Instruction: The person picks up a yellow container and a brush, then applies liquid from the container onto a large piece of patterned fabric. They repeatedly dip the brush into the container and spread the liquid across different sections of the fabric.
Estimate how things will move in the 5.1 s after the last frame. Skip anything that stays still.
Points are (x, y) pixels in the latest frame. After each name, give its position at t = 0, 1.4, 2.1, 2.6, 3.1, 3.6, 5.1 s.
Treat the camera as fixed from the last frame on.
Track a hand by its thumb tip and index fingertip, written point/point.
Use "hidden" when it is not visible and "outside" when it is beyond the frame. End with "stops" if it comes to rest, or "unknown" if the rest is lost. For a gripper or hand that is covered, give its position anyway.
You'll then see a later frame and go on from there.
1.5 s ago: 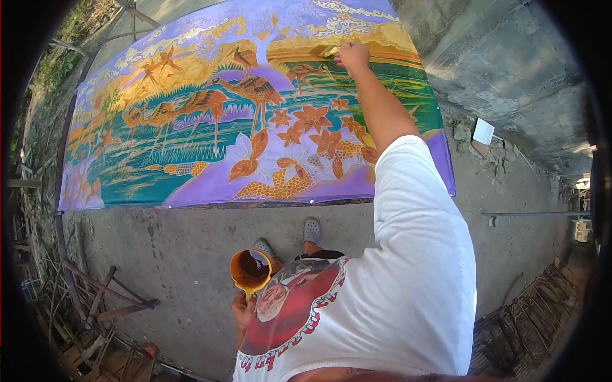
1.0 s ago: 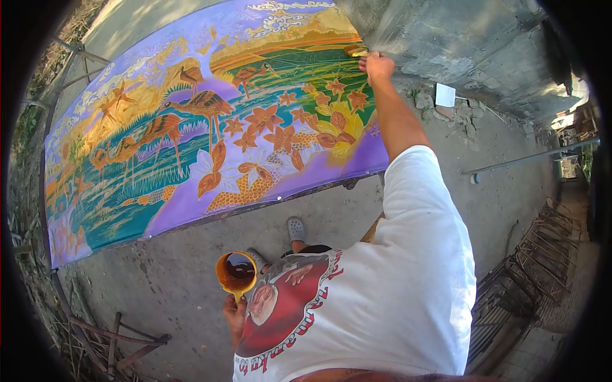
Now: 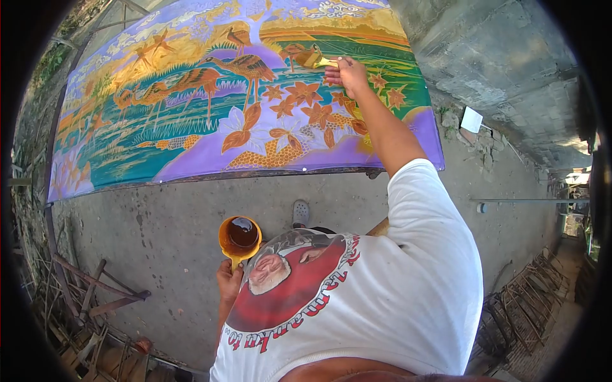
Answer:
yellow plastic scoop with handle: (240, 238) (245, 225) (250, 223) (220, 226) (211, 235) (215, 232) (220, 233)
wide flat paintbrush: (316, 60) (256, 220) (292, 201) (347, 106) (361, 80) (330, 74) (334, 87)
left hand: (240, 262)/(239, 260) (236, 250)/(233, 247) (233, 247)/(229, 241) (213, 248)/(211, 248) (210, 258)/(211, 257) (214, 257)/(215, 256) (219, 257)/(219, 256)
right hand: (339, 55)/(331, 58) (269, 214)/(264, 207) (336, 208)/(320, 205) (378, 103)/(368, 104) (386, 74)/(379, 78) (361, 59)/(355, 64) (362, 73)/(357, 79)

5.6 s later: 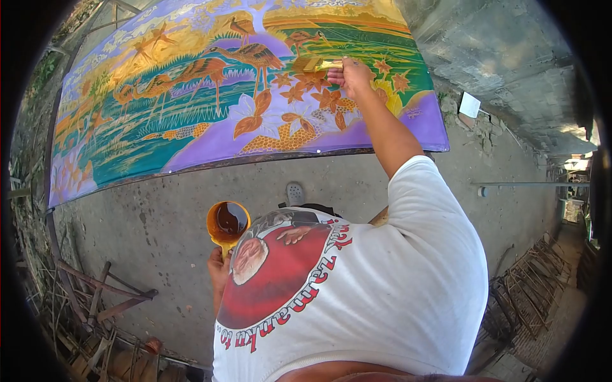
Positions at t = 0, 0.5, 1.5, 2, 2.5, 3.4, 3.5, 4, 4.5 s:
yellow plastic scoop with handle: (229, 223) (226, 228) (224, 230) (221, 224) (239, 215) (247, 183) (234, 192) (208, 230) (214, 227)
wide flat paintbrush: (318, 65) (312, 64) (308, 77) (353, 84) (256, 215) (383, 107) (367, 101) (362, 124) (366, 143)
left hand: (230, 249)/(230, 247) (226, 253)/(226, 251) (223, 255)/(224, 253) (219, 248)/(219, 248) (225, 242)/(224, 241) (226, 217)/(230, 217) (215, 226)/(221, 225) (204, 256)/(209, 257) (208, 249)/(212, 255)
right hand: (342, 54)/(334, 60) (336, 55)/(327, 61) (330, 57)/(326, 64) (377, 68)/(372, 74) (272, 203)/(267, 196) (411, 110)/(401, 109) (394, 104)/(386, 104) (397, 118)/(387, 123) (402, 135)/(393, 140)

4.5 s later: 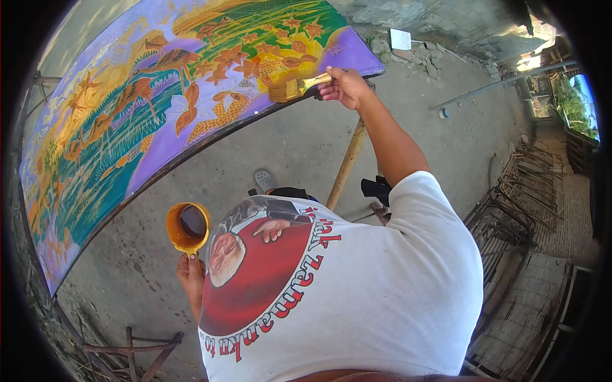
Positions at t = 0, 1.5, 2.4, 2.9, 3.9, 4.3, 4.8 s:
yellow plastic scoop with handle: (188, 227) (198, 220) (198, 215) (197, 228) (214, 207) (237, 190) (233, 178)
wide flat paintbrush: (296, 88) (268, 59) (235, 86) (299, 60) (227, 212) (259, 170) (372, 60)
left hand: (191, 252)/(197, 257) (199, 246)/(203, 248) (199, 243)/(203, 243) (198, 254)/(200, 254) (210, 233)/(210, 235) (230, 220)/(228, 222) (230, 208)/(231, 213)
right hand: (327, 66)/(321, 74) (290, 42)/(285, 49) (261, 57)/(259, 64) (319, 49)/(311, 54) (229, 199)/(231, 191) (303, 148)/(290, 154) (393, 60)/(385, 62)

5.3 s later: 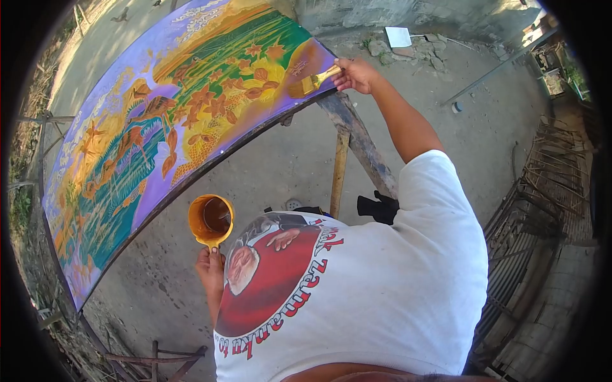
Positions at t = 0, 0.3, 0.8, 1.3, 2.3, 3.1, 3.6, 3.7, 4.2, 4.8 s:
yellow plastic scoop with handle: (210, 221) (213, 219) (216, 216) (217, 221) (211, 229) (199, 236) (169, 243) (164, 245) (157, 260) (158, 265)
wide flat paintbrush: (313, 82) (329, 63) (337, 57) (326, 84) (314, 82) (187, 234) (172, 208) (180, 176) (195, 128) (166, 149)
right hand: (334, 58)/(331, 68) (350, 49)/(346, 55) (360, 50)/(352, 54) (349, 62)/(345, 71) (334, 60)/(331, 68) (185, 223)/(188, 214) (189, 184)/(187, 190) (201, 154)/(199, 160) (203, 107)/(208, 112) (173, 119)/(177, 125)

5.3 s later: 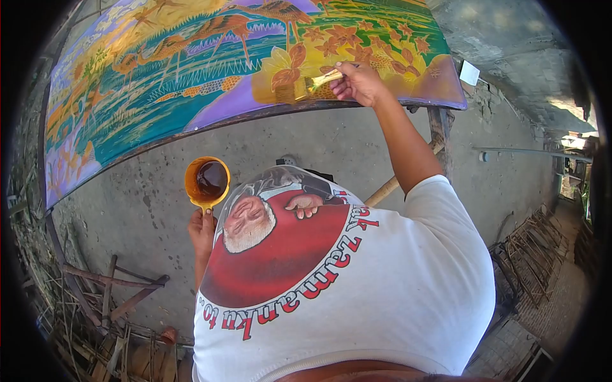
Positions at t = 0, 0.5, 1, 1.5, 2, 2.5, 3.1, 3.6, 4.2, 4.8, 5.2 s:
yellow plastic scoop with handle: (208, 182) (189, 187) (182, 193) (182, 197) (179, 190) (172, 191) (155, 184) (148, 196) (150, 191) (142, 200) (133, 205)
wide flat paintbrush: (306, 87) (265, 78) (245, 94) (358, 84) (214, 108) (174, 196) (265, 74) (296, 54) (288, 47) (248, 55) (241, 53)
left hand: (206, 207)/(211, 210) (187, 212)/(192, 214) (181, 216)/(185, 218) (182, 222)/(187, 221) (176, 213)/(179, 219) (170, 216)/(173, 217) (152, 213)/(156, 211) (151, 220)/(157, 223) (151, 212)/(157, 218) (141, 221)/(146, 228) (136, 225)/(141, 230)
right hand: (336, 61)/(331, 71) (289, 54)/(287, 61) (269, 65)/(269, 73) (391, 68)/(385, 74) (234, 81)/(234, 90) (175, 198)/(180, 188) (291, 63)/(286, 67) (321, 42)/(314, 48) (318, 35)/(312, 41) (271, 37)/(271, 43) (264, 34)/(262, 41)

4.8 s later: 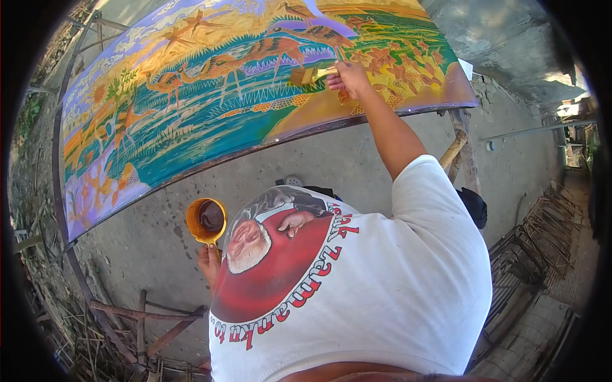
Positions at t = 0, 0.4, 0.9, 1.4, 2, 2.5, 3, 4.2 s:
yellow plastic scoop with handle: (207, 221) (195, 226) (191, 229) (193, 226) (195, 221) (190, 223) (180, 227) (147, 213)
wide flat paintbrush: (313, 74) (306, 72) (302, 82) (294, 95) (295, 85) (286, 108) (180, 234) (314, 44)
left hand: (208, 242)/(213, 249) (200, 248)/(206, 253) (195, 249)/(201, 255) (196, 247)/(201, 254) (194, 242)/(199, 249) (189, 246)/(195, 253) (177, 254)/(182, 254) (148, 244)/(156, 243)
right hand: (335, 59)/(332, 64) (329, 56)/(325, 62) (321, 63)/(317, 69) (312, 71)/(311, 79) (314, 71)/(311, 76) (310, 90)/(306, 97) (188, 236)/(186, 227) (332, 38)/(329, 42)

